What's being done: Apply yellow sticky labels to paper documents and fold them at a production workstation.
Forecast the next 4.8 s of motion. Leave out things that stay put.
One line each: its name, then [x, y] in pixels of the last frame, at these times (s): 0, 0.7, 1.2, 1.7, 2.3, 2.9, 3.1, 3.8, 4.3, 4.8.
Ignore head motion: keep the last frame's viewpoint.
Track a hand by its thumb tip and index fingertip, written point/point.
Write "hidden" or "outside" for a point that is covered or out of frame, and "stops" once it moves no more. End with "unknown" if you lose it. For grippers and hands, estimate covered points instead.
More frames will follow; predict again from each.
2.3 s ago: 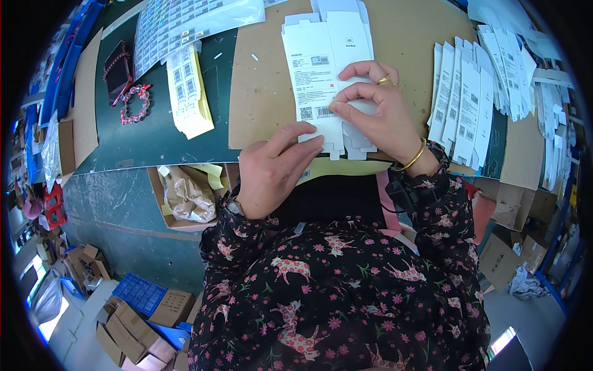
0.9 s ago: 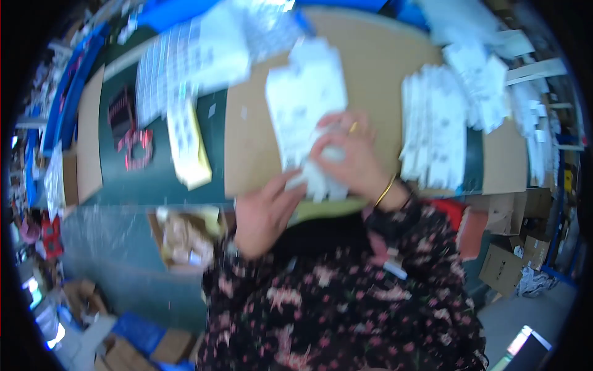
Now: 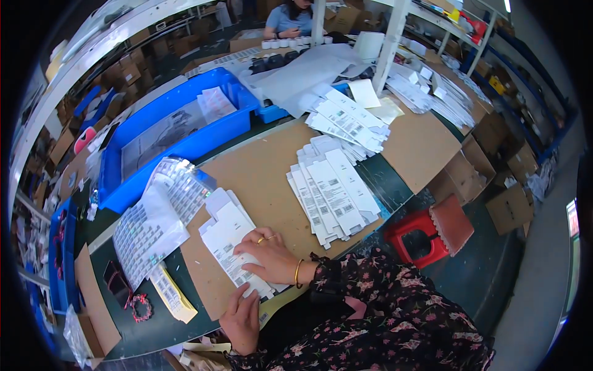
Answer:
yellow label backing strip: [278, 302] [278, 302] [276, 303] [276, 301] [280, 295] [271, 317] [272, 317] [274, 311] [265, 292] [256, 285]
flat white printed carton: [235, 243] [239, 243] [241, 245] [242, 244] [338, 184] stops
small barcode sticker: hidden [247, 273] [249, 272] [248, 270] [348, 207] stops
small barcode sticker: hidden hidden hidden hidden hidden [266, 330] [267, 330] [267, 323] [258, 305] [257, 307]
left hand: [258, 300]/[255, 295] [257, 299]/[251, 292] [255, 297]/[238, 284] [258, 295]/[238, 284] [257, 295]/[241, 285] [257, 312]/[245, 295] [257, 311]/[245, 293] [255, 308]/[249, 295] [248, 298]/[245, 296] [246, 296]/[242, 286]
right hand: [246, 267]/[240, 251] [248, 261]/[254, 224] [264, 256]/[264, 235] [268, 253]/[264, 237] [374, 184]/[373, 171] [267, 308]/[252, 291] [274, 312]/[257, 297] [275, 300]/[264, 291] [274, 277]/[265, 267] [269, 299]/[260, 294]

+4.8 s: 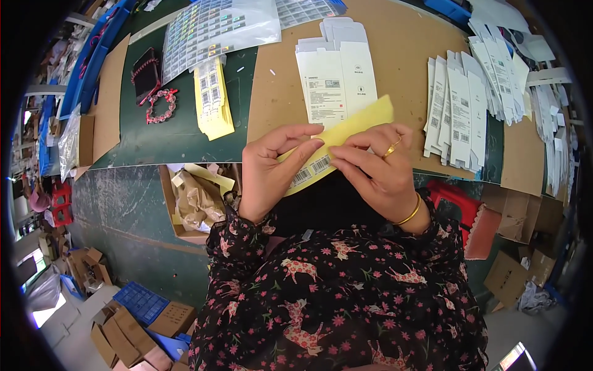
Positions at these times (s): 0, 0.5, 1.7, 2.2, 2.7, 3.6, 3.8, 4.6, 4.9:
yellow label backing strip: [338, 137] [339, 135] [347, 161] [347, 160] [346, 161] [347, 161] [346, 161] [342, 161] [337, 166]
flat white printed carton: [338, 79] [338, 79] [335, 90] [336, 91] [335, 90] [336, 89] [335, 90] [334, 89] [334, 81]
small barcode sticker: [321, 164] [322, 162] [334, 129] [334, 130] hidden hidden [332, 130] stops
left hand: [314, 143]/[316, 128] [320, 139]/[320, 119] [321, 158]/[325, 146] stops
right hand: [341, 163]/[340, 151] [341, 160]/[339, 154] [346, 125]/[348, 123] [346, 127]/[348, 124] unknown

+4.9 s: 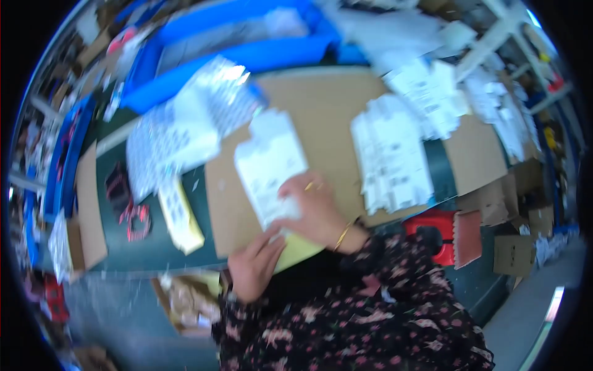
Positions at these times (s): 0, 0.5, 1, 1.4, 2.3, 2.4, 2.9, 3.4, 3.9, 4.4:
yellow label backing strip: [296, 250] [295, 247] [293, 247] [292, 249] [306, 259] [303, 266] [289, 237] [282, 229] [281, 223] [293, 244]
flat white printed carton: [274, 174] [270, 173] [272, 178] [273, 176] [395, 151] stops
small barcode sticker: [283, 218] [280, 219] [276, 220] [276, 221] [392, 180] stops
small barcode sticker: hidden hidden hidden hidden hidden hidden [272, 258] [277, 258] [277, 254] [288, 234]
left hand: [280, 248]/[281, 240] [278, 245]/[276, 239] [264, 253]/[263, 247] [264, 253]/[263, 247] [284, 259]/[282, 247] [287, 264]/[286, 251] [265, 238]/[265, 231] [269, 239]/[267, 226] [270, 237]/[267, 223] [276, 246]/[276, 238]
right hand: [280, 220]/[283, 197] [277, 215]/[276, 191] [306, 209]/[313, 193] [308, 207]/[310, 200] [312, 250]/[305, 225] [301, 267]/[290, 243] [307, 227]/[299, 212] [290, 253]/[285, 245] [289, 247]/[286, 241] [299, 236]/[300, 229]

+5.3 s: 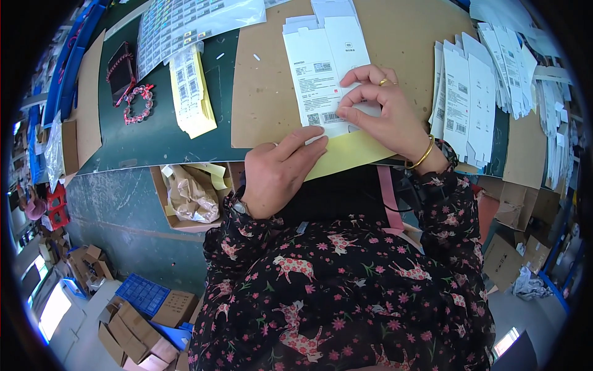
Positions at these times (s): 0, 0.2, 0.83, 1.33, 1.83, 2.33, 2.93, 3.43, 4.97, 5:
yellow label backing strip: [347, 152] [347, 152] [346, 153] [346, 153] [345, 153] [346, 153] [349, 150] [334, 160] [343, 175] [345, 176]
flat white printed carton: [329, 76] [328, 76] [328, 76] [327, 75] [326, 75] [326, 75] [332, 66] [328, 60] [473, 105] [473, 105]
small barcode sticker: [330, 117] [330, 118] [329, 116] [329, 116] [328, 115] [328, 116] hidden hidden [470, 134] [470, 134]
left hand: [317, 153]/[321, 143] [317, 154]/[321, 142] [315, 154]/[321, 142] [315, 154]/[320, 142] [314, 153]/[319, 143] [313, 154]/[319, 143] [316, 150]/[324, 139] [304, 160]/[309, 150] [299, 167]/[303, 148] [307, 165]/[311, 142]
right hand: [342, 113]/[344, 109] [342, 113]/[345, 110] [340, 112]/[343, 109] [340, 112]/[342, 109] [341, 112]/[342, 108] [341, 113]/[342, 109] [335, 107]/[353, 95] [316, 113]/[332, 101] [494, 138]/[500, 127] [491, 139]/[498, 127]

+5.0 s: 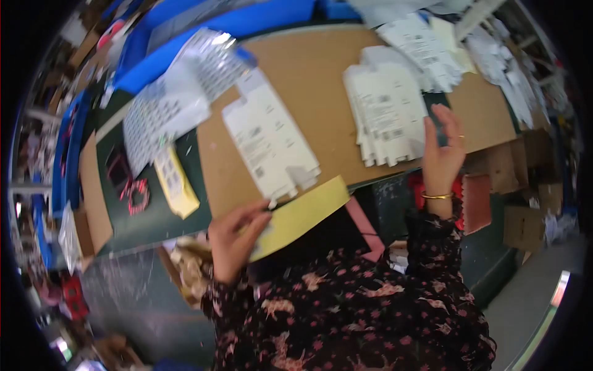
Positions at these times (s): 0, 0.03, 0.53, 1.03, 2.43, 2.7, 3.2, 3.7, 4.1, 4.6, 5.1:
yellow label backing strip: [298, 216] [299, 217] [278, 201] [293, 167] [303, 194] [302, 194] [302, 195] [302, 195] [302, 195] [302, 197] [294, 200]
flat white printed carton: [269, 139] [269, 139] [269, 139] [269, 139] [264, 140] [265, 141] [265, 141] [265, 140] [267, 140] [267, 140] [252, 134]
small barcode sticker: hidden hidden [265, 207] hidden [272, 169] [271, 169] [271, 169] [271, 169] [271, 169] [271, 170] hidden
left hand: [262, 222]/[260, 207] [266, 218]/[263, 200] [266, 197]/[255, 169] [256, 193]/[240, 167] [281, 204]/[279, 191] [279, 206]/[279, 192] [280, 204]/[279, 192] [280, 205]/[279, 193] [280, 205]/[278, 192] [280, 204]/[279, 192] [272, 206]/[272, 196]
right hand: [416, 120]/[418, 107] [411, 123]/[412, 109] [287, 193]/[286, 182] [279, 199]/[282, 192] [282, 164]/[282, 159] stops

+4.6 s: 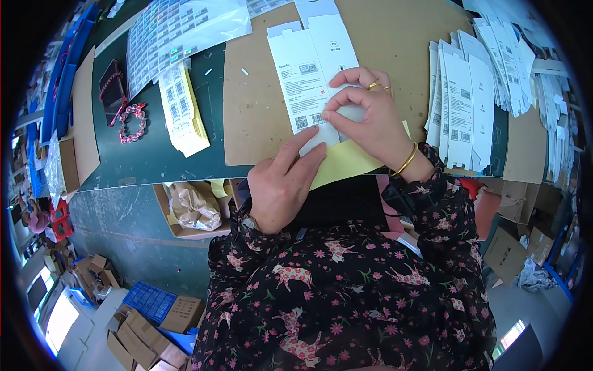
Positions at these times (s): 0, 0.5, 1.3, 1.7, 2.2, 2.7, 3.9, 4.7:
yellow label backing strip: [345, 162] [332, 161] [310, 155] [327, 170] [328, 155] [330, 204] [325, 189] [339, 181]
flat white printed carton: [317, 78] [309, 60] [297, 71] [312, 80] [457, 83] [476, 115] stops
small barcode sticker: [318, 118] hidden hidden [309, 121] [457, 136] [479, 152] stops
left hand: [315, 161]/[319, 148] [304, 160]/[309, 149] [284, 156]/[284, 148] [294, 167]/[292, 158] [281, 163]/[281, 154] [304, 198]/[309, 186] [306, 174]/[309, 160] [329, 176]/[333, 163]
right hand: [327, 117]/[334, 111] [309, 116]/[321, 101] [328, 98]/[338, 94] [350, 106]/[349, 103] [496, 133]/[491, 119] [376, 178]/[387, 132] [330, 174]/[318, 153] [345, 164]/[334, 145]

